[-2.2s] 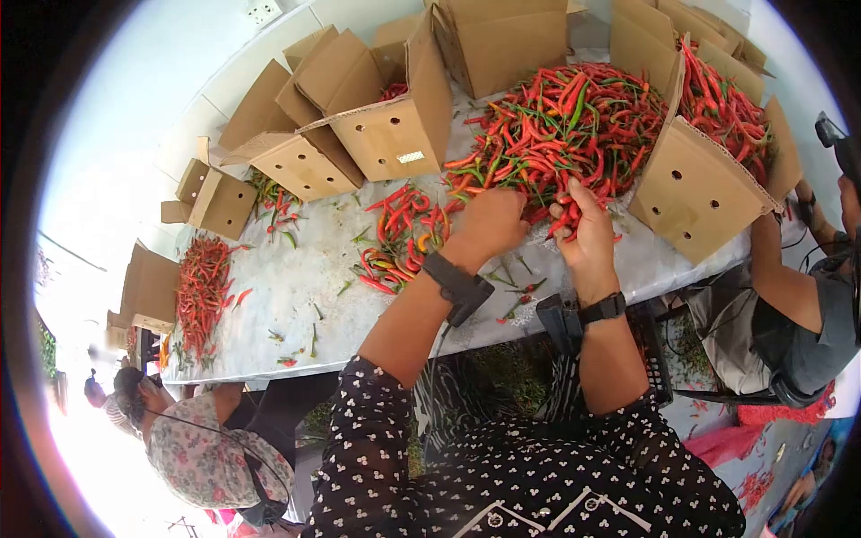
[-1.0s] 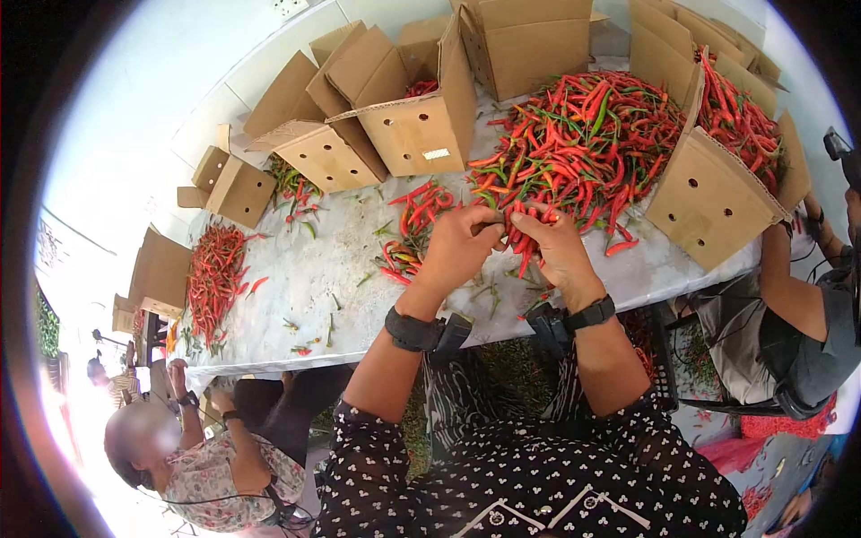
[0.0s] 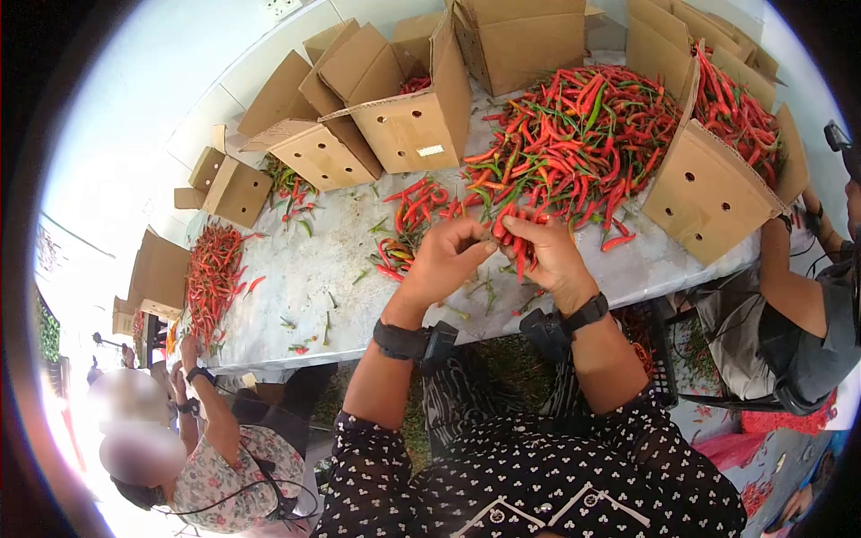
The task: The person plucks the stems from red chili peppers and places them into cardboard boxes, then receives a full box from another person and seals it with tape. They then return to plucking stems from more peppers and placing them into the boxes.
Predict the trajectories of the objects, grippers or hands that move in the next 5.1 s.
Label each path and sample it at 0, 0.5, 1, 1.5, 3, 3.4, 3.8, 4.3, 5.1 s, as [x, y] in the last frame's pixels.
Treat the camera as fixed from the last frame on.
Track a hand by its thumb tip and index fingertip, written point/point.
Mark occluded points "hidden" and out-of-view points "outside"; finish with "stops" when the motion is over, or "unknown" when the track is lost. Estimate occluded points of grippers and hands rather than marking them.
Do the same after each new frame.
bunch of red chili peppers: [515, 234] [493, 250] [463, 271] [375, 37] hidden hidden hidden hidden hidden
bunch of red chili peppers: hidden hidden hidden hidden [470, 190] [478, 210] [473, 216] [473, 213] [517, 208]
left hand: [492, 248]/[487, 251] [468, 241]/[461, 228] [406, 243]/[395, 252] [421, 289]/[409, 295] [453, 208]/[447, 206] [455, 230]/[455, 227] [453, 233]/[456, 236] [461, 227]/[455, 226] [454, 207]/[451, 205]
right hand: [509, 217]/[505, 219] [474, 253]/[470, 241] [446, 273]/[444, 273] [351, 29]/[361, 31] [483, 195]/[479, 199] [469, 205]/[466, 209] [470, 207]/[469, 209] [470, 199]/[477, 212] [513, 180]/[506, 187]

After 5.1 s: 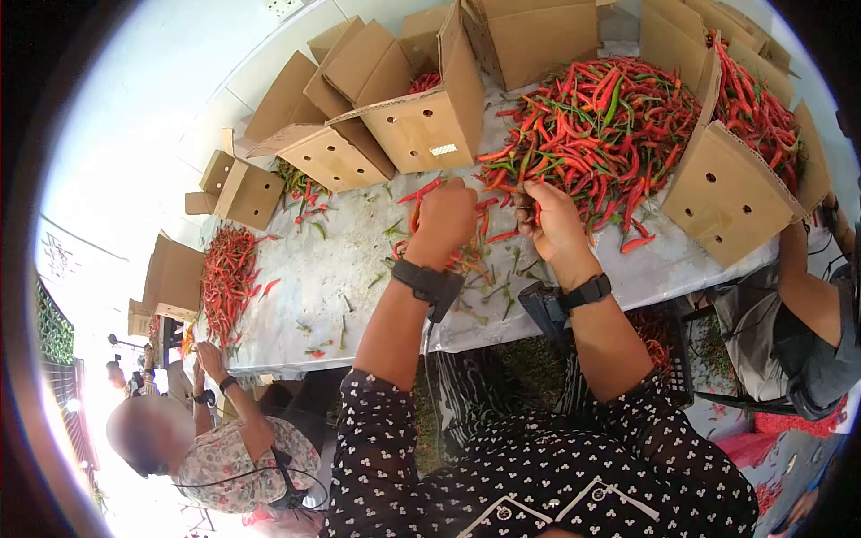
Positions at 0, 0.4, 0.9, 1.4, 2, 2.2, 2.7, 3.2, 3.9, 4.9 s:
bunch of red chili peppers: [534, 210] [508, 200] [516, 195] [521, 193] [547, 206] [533, 206] [521, 198] [542, 209] [518, 202] [510, 213]
left hand: [469, 209]/[467, 206] [484, 221]/[478, 212] [489, 235]/[480, 227] [490, 214]/[479, 220] [489, 241]/[479, 235] [480, 230]/[473, 224] [482, 226]/[475, 225] [501, 251]/[487, 244] [478, 223]/[472, 220] [476, 221]/[473, 222]
right hand: [530, 181]/[523, 188] [497, 200]/[494, 198] [512, 181]/[513, 185] [509, 183]/[516, 185] [549, 174]/[544, 184] [523, 179]/[523, 191] [493, 200]/[503, 199] [539, 172]/[538, 186] [491, 205]/[497, 204] [486, 222]/[490, 221]

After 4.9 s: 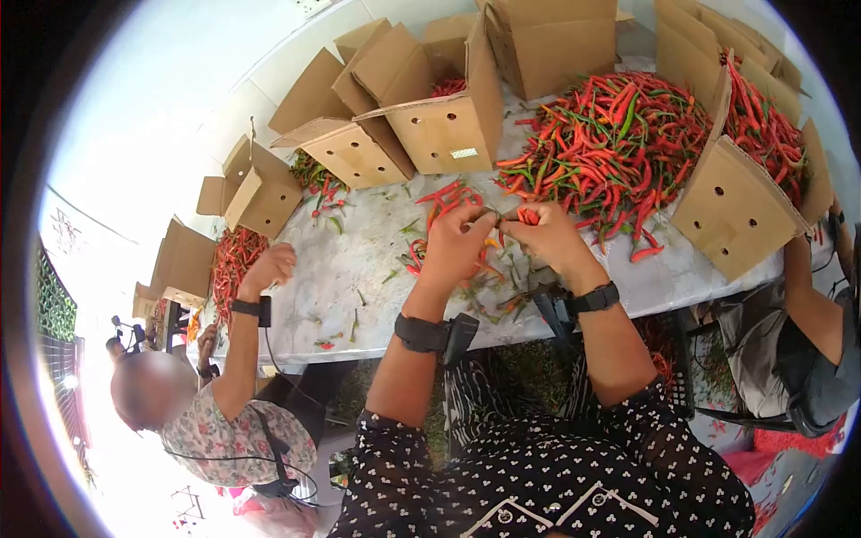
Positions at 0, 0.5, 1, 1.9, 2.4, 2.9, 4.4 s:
bunch of red chili peppers: [526, 217] [536, 226] [536, 202] [528, 210] [508, 241] [543, 219] [522, 221]
left hand: [493, 223]/[490, 223] [483, 229]/[476, 231] [444, 195]/[443, 191] [496, 222]/[489, 226] [469, 233]/[473, 232] [462, 245]/[463, 265] [490, 224]/[485, 217]
right hand: [502, 223]/[506, 223] [521, 211]/[531, 224] [529, 190]/[532, 196] [506, 210]/[503, 206] [487, 245]/[489, 250] [537, 198]/[525, 202] [507, 216]/[507, 212]

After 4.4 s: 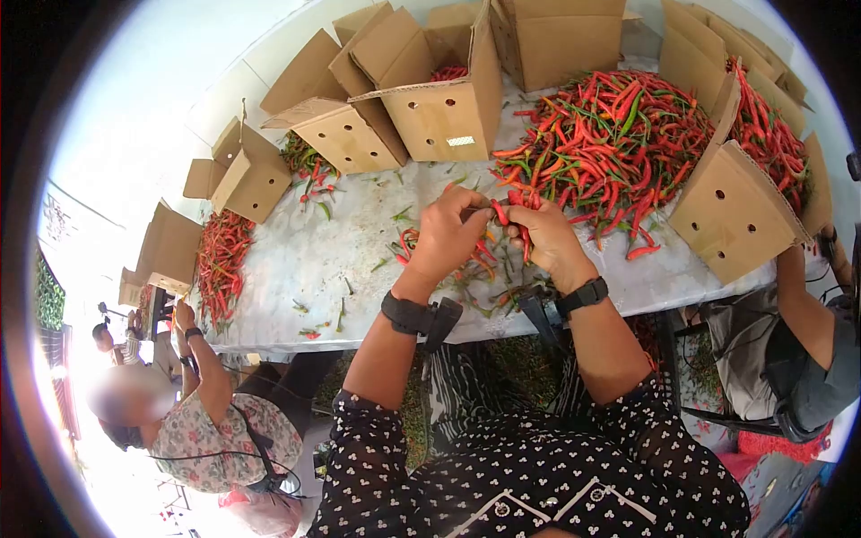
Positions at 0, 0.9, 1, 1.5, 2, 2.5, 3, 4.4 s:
bunch of red chili peppers: [519, 213] [542, 212] [541, 213] [519, 214] [539, 210] [528, 215] [510, 214] [519, 208]
left hand: [486, 214]/[482, 207] [492, 239]/[482, 235] [492, 244]/[484, 239] [488, 232]/[483, 229] [479, 249]/[478, 252] [477, 193]/[469, 187] [486, 201]/[486, 210] [469, 226]/[471, 220]
right hand: [505, 207]/[505, 203] [536, 180]/[526, 183] [533, 184]/[528, 186] [501, 208]/[505, 210] [532, 179]/[530, 185] [523, 190]/[521, 191] [491, 220]/[489, 218] [496, 205]/[502, 206]

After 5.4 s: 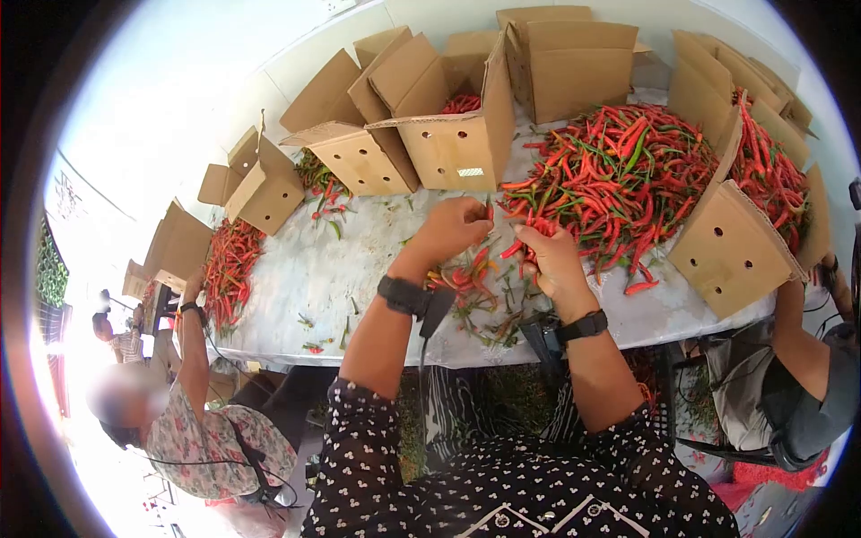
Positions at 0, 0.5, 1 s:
bunch of red chili peppers: [533, 234] [512, 246] [510, 250]
left hand: [488, 229]/[481, 227] [485, 225]/[484, 230] [461, 221]/[452, 217]
right hand: [519, 227]/[519, 226] [496, 247]/[498, 248] [498, 252]/[498, 258]

